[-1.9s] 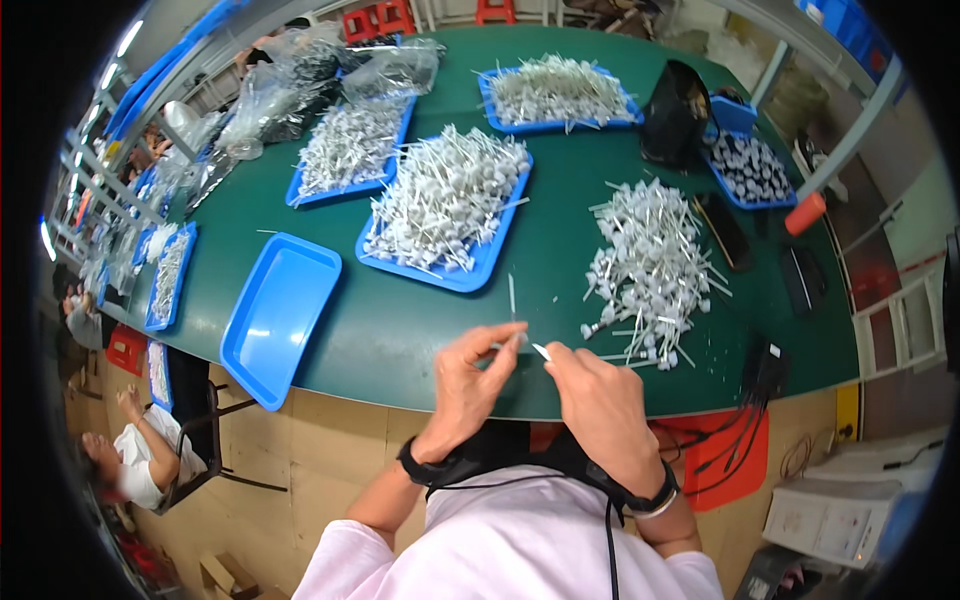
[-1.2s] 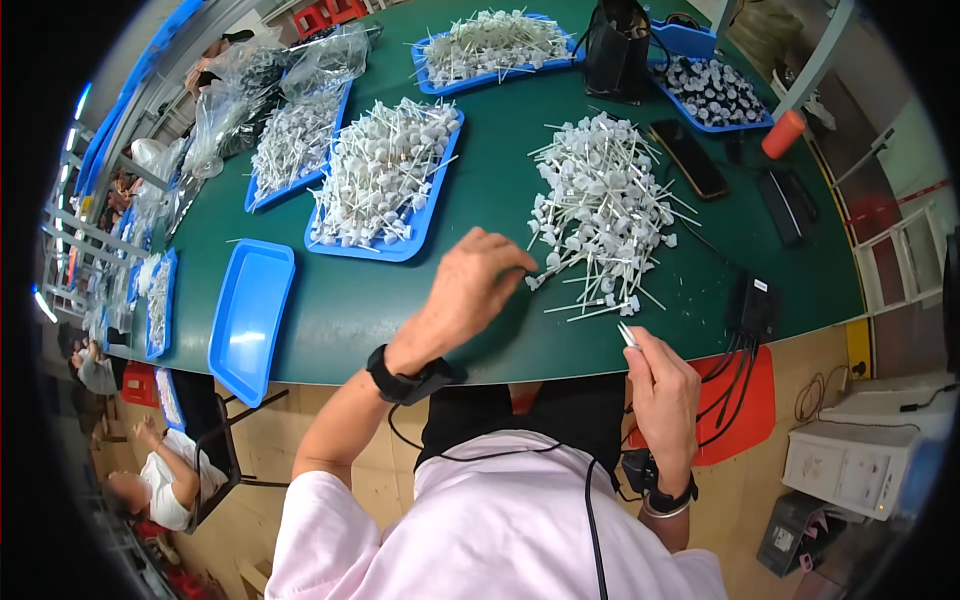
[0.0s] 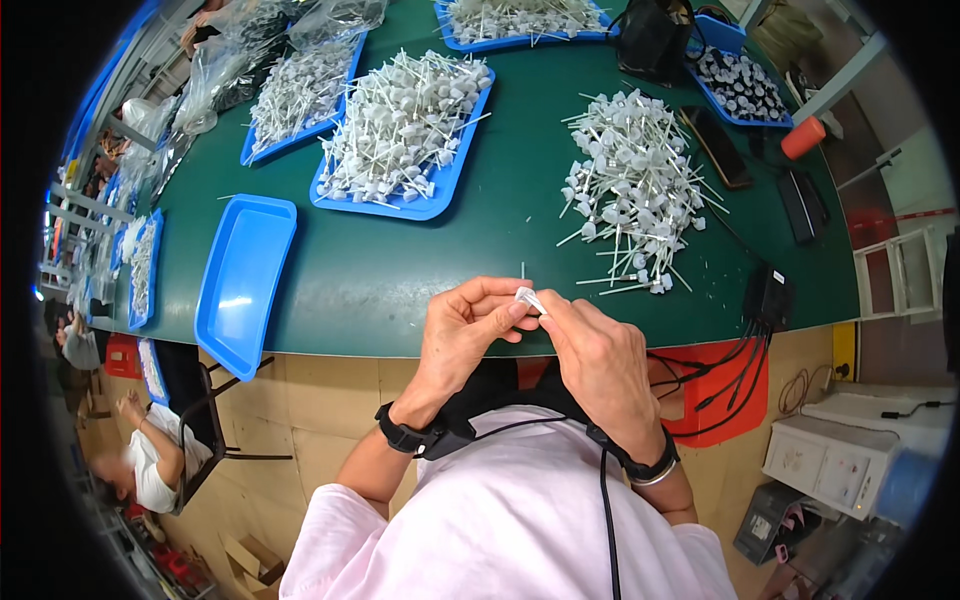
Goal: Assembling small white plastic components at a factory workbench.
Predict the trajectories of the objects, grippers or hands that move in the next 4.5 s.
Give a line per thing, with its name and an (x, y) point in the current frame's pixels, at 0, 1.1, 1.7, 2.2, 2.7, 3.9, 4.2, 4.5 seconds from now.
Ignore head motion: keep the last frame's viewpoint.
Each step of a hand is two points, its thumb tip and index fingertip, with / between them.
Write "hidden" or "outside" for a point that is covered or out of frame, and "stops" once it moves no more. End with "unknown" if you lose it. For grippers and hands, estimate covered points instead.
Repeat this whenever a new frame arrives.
right hand: (552, 322)/(543, 300) (545, 320)/(541, 304) (544, 310)/(549, 315) (543, 309)/(541, 310) (539, 306)/(539, 321) (542, 316)/(547, 300) (543, 318)/(548, 302) (552, 321)/(547, 304)

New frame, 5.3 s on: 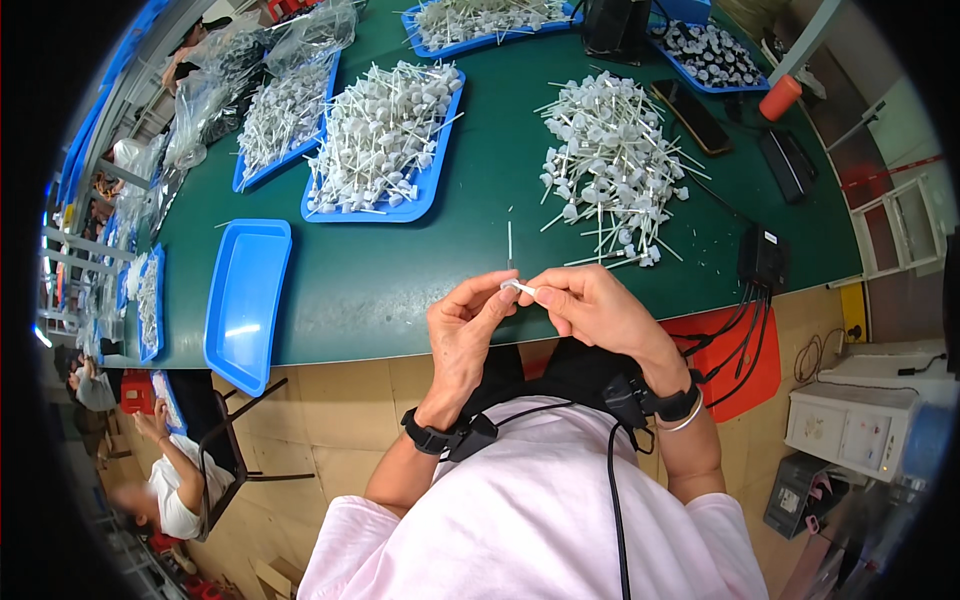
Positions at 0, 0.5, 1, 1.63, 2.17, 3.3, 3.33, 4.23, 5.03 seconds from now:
white-tipped tweezers: (525, 289) (532, 290) (534, 287) (545, 284) (617, 304) (538, 290) (538, 289) (533, 283) (532, 279)
white plastic component with thin stem: (510, 282) (511, 282) (510, 282) (496, 264) hidden hidden hidden hidden hidden
left hand: (509, 292)/(510, 273) (512, 290)/(511, 271) (510, 286)/(512, 274) (492, 254)/(495, 246) (370, 115)/(363, 95) (504, 269)/(509, 258) (507, 272)/(512, 260) (517, 285)/(515, 268) (518, 285)/(514, 269)
right hand: (534, 293)/(528, 307) (542, 299)/(544, 294) (546, 297)/(540, 288) (551, 280)/(545, 271) (621, 313)/(617, 301) (546, 304)/(547, 288) (545, 302)/(546, 286) (540, 296)/(545, 284) (541, 294)/(544, 283)

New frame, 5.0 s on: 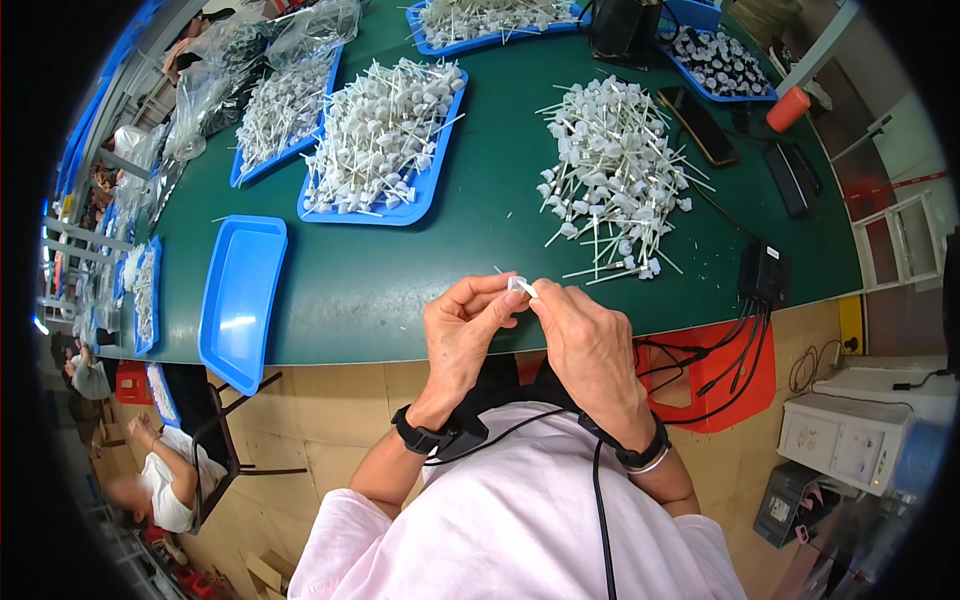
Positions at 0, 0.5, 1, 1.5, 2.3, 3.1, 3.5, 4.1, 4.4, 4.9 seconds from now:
right hand: (538, 305)/(542, 294) (536, 308)/(538, 297) (539, 305)/(540, 296) (537, 303)/(543, 297) (530, 295)/(525, 322) (531, 301)/(539, 292) (531, 301)/(539, 289) (538, 303)/(537, 292) (536, 300)/(536, 296) (537, 301)/(532, 317)

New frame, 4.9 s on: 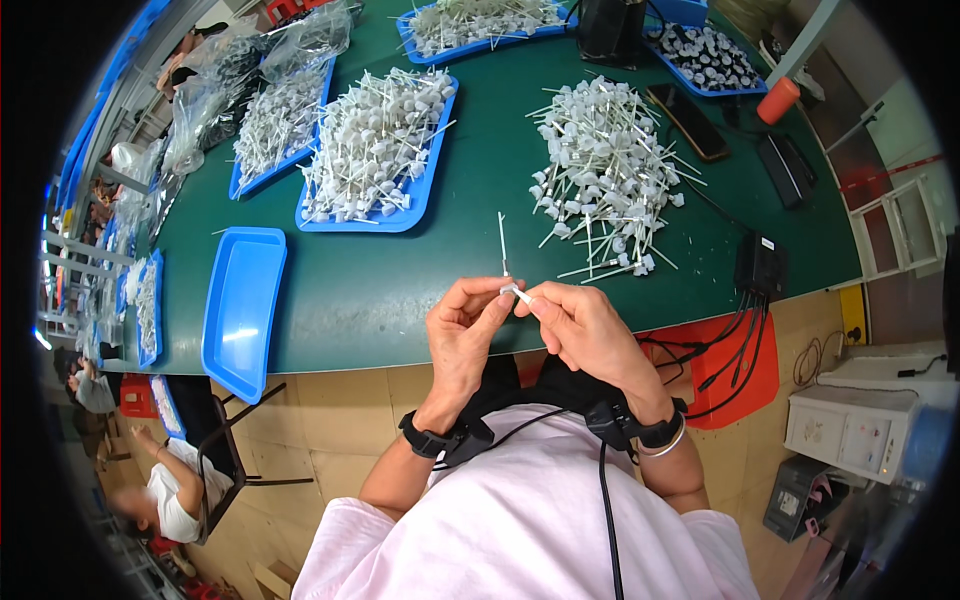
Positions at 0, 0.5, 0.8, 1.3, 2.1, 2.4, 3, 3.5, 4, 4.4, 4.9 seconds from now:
right hand: (532, 301)/(529, 317) (533, 298)/(532, 310) (533, 300)/(531, 311) (534, 302)/(528, 310) (533, 308)/(541, 308) (539, 317)/(547, 311) (528, 309)/(536, 303) (531, 313)/(536, 307) (528, 316)/(542, 316) (537, 302)/(546, 299) (533, 308)/(531, 300)

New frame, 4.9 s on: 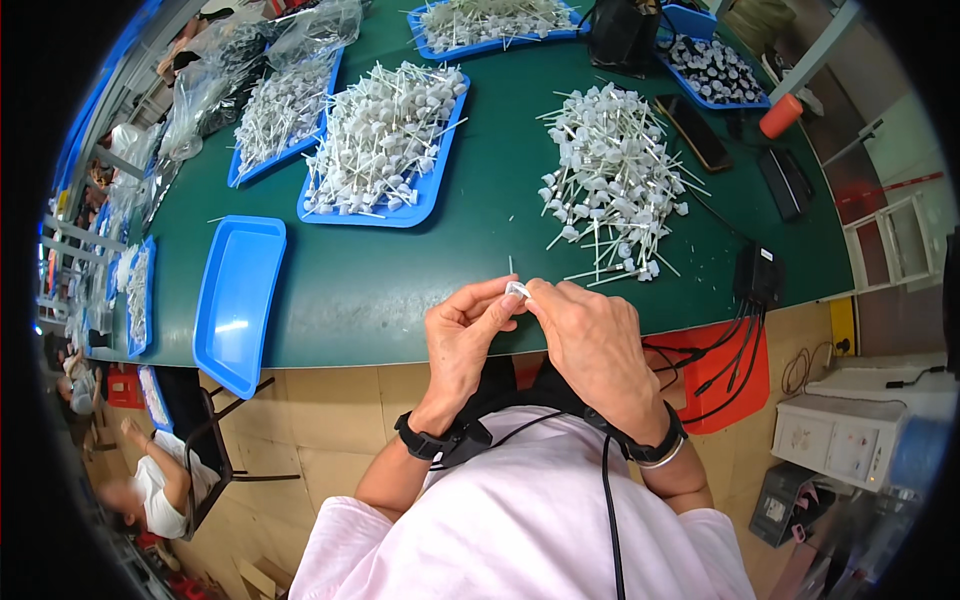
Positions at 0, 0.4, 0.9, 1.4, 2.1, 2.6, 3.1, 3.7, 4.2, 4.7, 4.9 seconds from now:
white-tipped tweezers: (523, 291) (519, 299) (583, 295) (639, 318) (639, 307) (514, 295) stops
white plastic component with thin stem: hidden hidden hidden hidden (553, 248) (496, 283) (502, 290) stops
left hand: (511, 298)/(511, 280) (510, 305)/(508, 290) (350, 184)/(345, 172) (329, 156)/(328, 141) (542, 254)/(551, 240) (495, 294)/(499, 274) (501, 303)/(501, 281) stops
right hand: (542, 308)/(540, 300) (543, 318)/(544, 310) (590, 308)/(589, 293) (643, 333)/(645, 319) (637, 318)/(643, 309) (519, 310)/(520, 286) (515, 310)/(518, 290) (516, 312)/(520, 300) (517, 306)/(517, 322) stops

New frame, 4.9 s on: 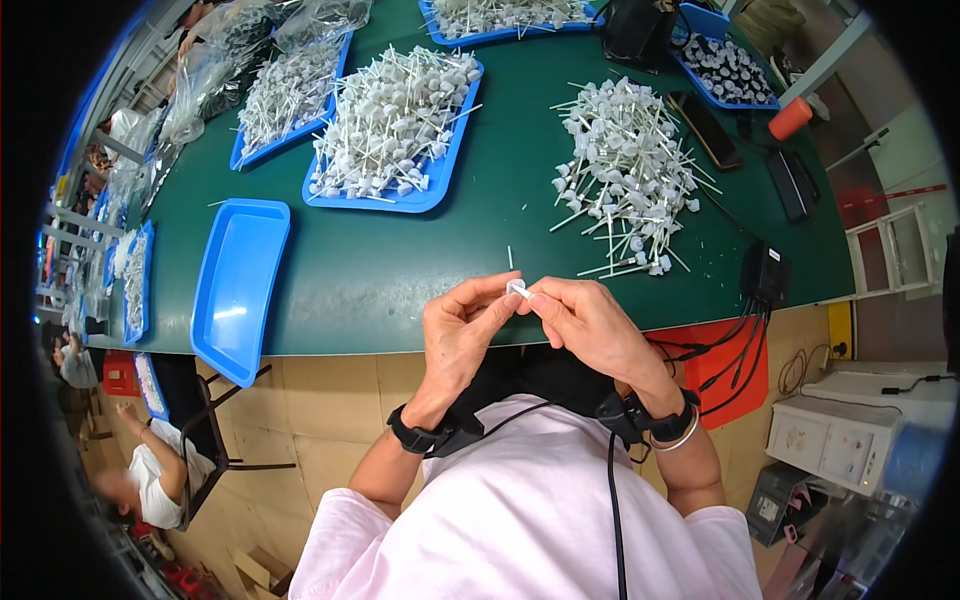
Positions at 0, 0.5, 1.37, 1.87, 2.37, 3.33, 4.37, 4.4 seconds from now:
right hand: (531, 293)/(530, 313) (529, 294)/(528, 318) (533, 297)/(542, 290) stops

